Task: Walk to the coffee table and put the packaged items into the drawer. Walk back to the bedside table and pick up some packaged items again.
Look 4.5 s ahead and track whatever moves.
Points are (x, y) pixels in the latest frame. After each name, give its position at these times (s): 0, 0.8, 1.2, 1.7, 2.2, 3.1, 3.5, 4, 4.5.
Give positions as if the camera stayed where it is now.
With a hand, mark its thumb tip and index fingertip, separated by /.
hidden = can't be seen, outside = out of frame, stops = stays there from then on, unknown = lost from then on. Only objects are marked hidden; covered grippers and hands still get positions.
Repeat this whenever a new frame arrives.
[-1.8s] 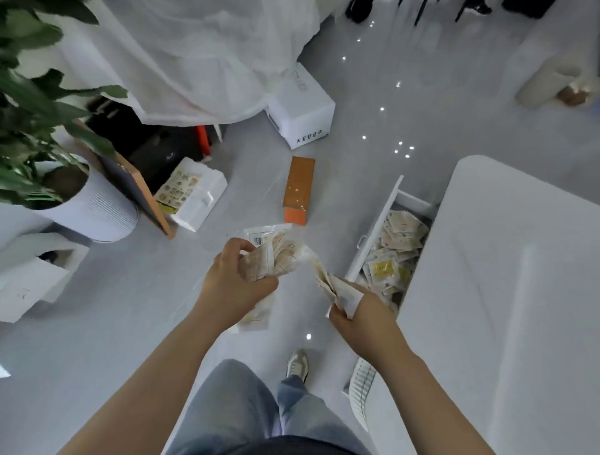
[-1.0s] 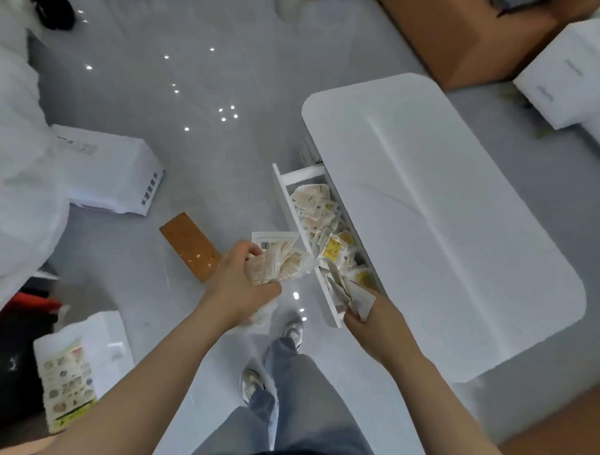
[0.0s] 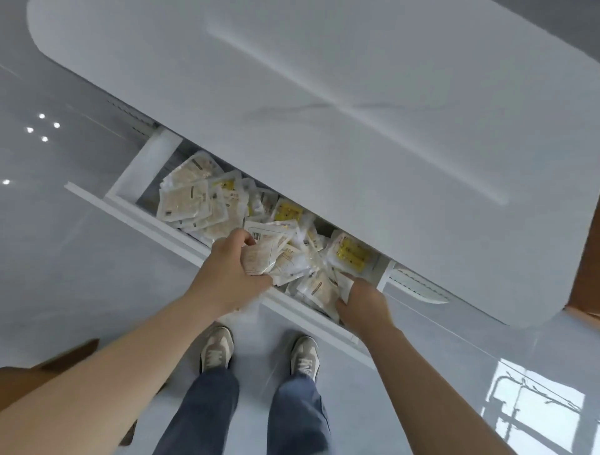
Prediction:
bunch of white and yellow snack packets: (274, 251) (280, 247) (310, 243) (312, 241) (309, 241) hidden hidden hidden hidden
bunch of white and yellow snack packets: (341, 286) (327, 269) (332, 277) (334, 280) (335, 278) hidden hidden hidden hidden
left hand: (270, 277)/(255, 248) (278, 266)/(270, 239) (301, 266)/(305, 234) (306, 267)/(308, 229) (305, 267)/(300, 243) unknown
right hand: (340, 294)/(345, 277) (320, 283)/(335, 258) (340, 287)/(349, 266) stops

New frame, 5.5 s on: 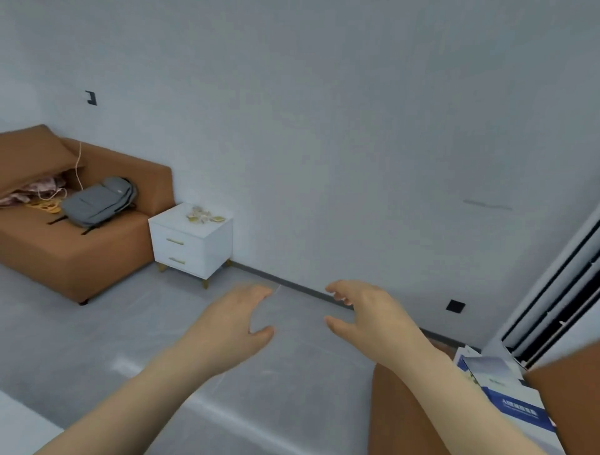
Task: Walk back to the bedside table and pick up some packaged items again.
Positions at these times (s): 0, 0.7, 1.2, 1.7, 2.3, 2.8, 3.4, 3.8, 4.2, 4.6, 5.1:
left hand: (277, 319)/(276, 283) (281, 213)/(275, 200) (233, 190)/(227, 182) (213, 176)/(209, 171) (198, 174)/(194, 172) (191, 178)/(187, 177) (198, 201)/(190, 195) (202, 217)/(195, 207) (198, 220)/(195, 211) stops
right hand: (326, 313)/(324, 282) (305, 212)/(301, 202) (257, 191)/(254, 184) (237, 178)/(235, 175) (222, 173)/(221, 172) (213, 181)/(214, 180) (215, 203)/(216, 200) (212, 221)/(214, 213) (214, 221)/(216, 218) (210, 215)/(214, 214) (211, 220)/(213, 214)

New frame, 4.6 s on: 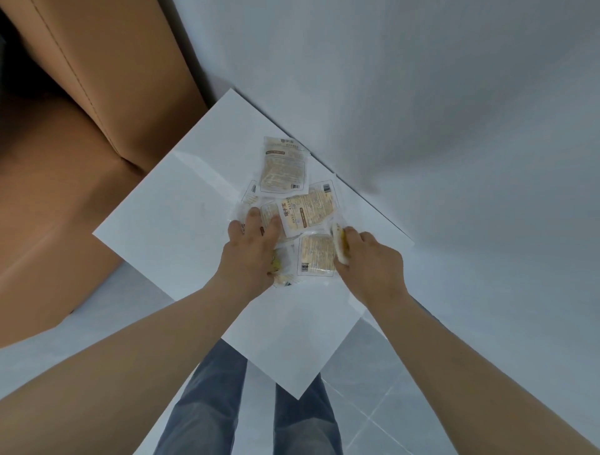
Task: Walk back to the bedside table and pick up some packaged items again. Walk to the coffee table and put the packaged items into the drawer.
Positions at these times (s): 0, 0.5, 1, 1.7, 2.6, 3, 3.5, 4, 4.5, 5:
bunch of white and yellow snack packets: (272, 242) (274, 240) (271, 232) (219, 194) (274, 163) (274, 163) (240, 178) (344, 174) hidden hidden
bunch of white and yellow snack packets: (341, 244) (325, 246) (333, 236) (342, 231) (308, 195) (314, 196) (336, 218) (560, 311) hidden hidden
left hand: (272, 275)/(273, 218) (286, 277)/(273, 217) (261, 261)/(264, 236) (203, 212)/(215, 198) (265, 182)/(255, 162) (258, 184)/(258, 167) (229, 193)/(236, 190) (276, 209)/(310, 219) unknown
right hand: (334, 260)/(348, 238) (333, 274)/(343, 229) (340, 255)/(343, 235) (341, 248)/(343, 245) (299, 226)/(322, 175) (312, 212)/(315, 184) (328, 238)/(336, 237) (536, 377)/(559, 397) unknown

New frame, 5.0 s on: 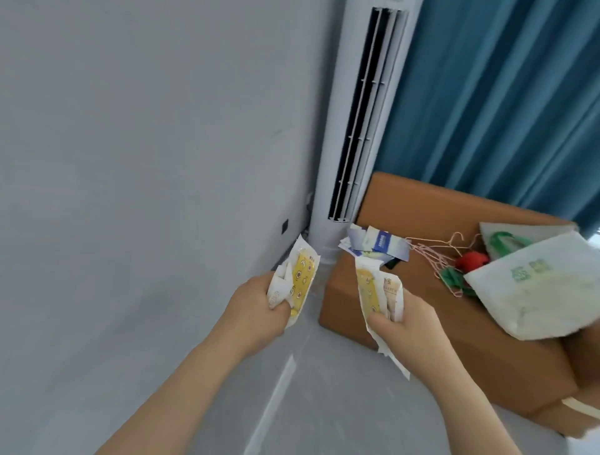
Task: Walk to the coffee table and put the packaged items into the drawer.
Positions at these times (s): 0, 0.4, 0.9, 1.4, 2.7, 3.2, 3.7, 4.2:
bunch of white and yellow snack packets: (295, 280) (464, 243) outside outside outside outside hidden hidden
bunch of white and yellow snack packets: (379, 296) (533, 279) outside outside outside outside hidden hidden
left hand: (281, 297)/(295, 293) (449, 257)/(460, 248) (591, 290)/outside outside outside outside outside unknown
right hand: (373, 314)/(373, 302) (516, 291)/(529, 304) outside outside outside outside outside unknown

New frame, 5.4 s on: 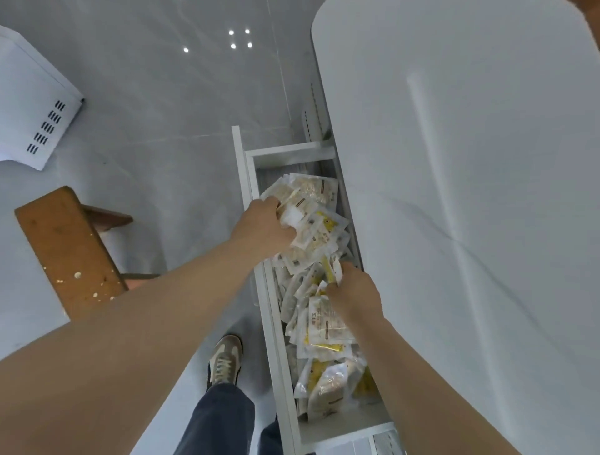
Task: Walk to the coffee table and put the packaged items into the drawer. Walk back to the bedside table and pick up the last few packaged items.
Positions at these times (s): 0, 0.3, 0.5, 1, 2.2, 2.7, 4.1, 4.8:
bunch of white and yellow snack packets: (295, 211) (293, 182) (283, 177) (283, 177) hidden hidden hidden hidden
bunch of white and yellow snack packets: (330, 269) (321, 246) (316, 240) (326, 266) hidden hidden hidden hidden
left hand: (292, 229)/(281, 217) (300, 207)/(290, 175) (292, 212)/(285, 181) (302, 275)/(304, 235) unknown
right hand: (334, 281)/(332, 276) (330, 259)/(334, 240) (311, 261)/(325, 240) (372, 337)/(388, 299) unknown

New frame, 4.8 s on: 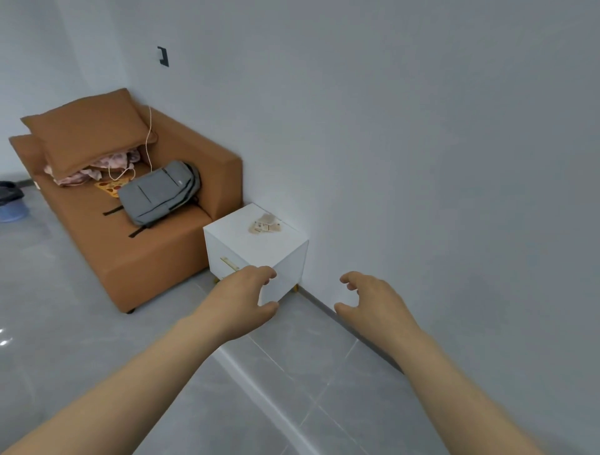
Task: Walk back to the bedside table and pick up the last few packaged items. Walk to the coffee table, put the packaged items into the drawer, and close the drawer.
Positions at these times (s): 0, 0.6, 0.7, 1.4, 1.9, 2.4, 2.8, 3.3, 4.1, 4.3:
yellow and beige snack packet: (256, 228) (256, 228) (256, 228) (256, 228) (256, 228) (256, 228) (258, 226) (261, 217) (280, 182) (305, 186)
small bunch of yellow and beige snack packets: (269, 222) (269, 222) (269, 222) (269, 222) (269, 222) (269, 222) (268, 225) (275, 215) (301, 200) (328, 210)
left hand: (279, 299)/(277, 270) (271, 199)/(269, 188) (270, 192)/(268, 182) (245, 178)/(245, 175) (249, 212)/(247, 208) (257, 238)/(255, 226) (258, 235)/(254, 228) (254, 220)/(252, 220) (279, 177)/(270, 174) (308, 182)/(297, 175)
right hand: (339, 301)/(341, 271) (305, 202)/(306, 191) (301, 193)/(302, 184) (269, 184)/(273, 181) (270, 218)/(272, 210) (269, 229)/(265, 215) (273, 222)/(272, 223) (277, 213)/(279, 215) (298, 195)/(300, 200) (323, 204)/(322, 210)

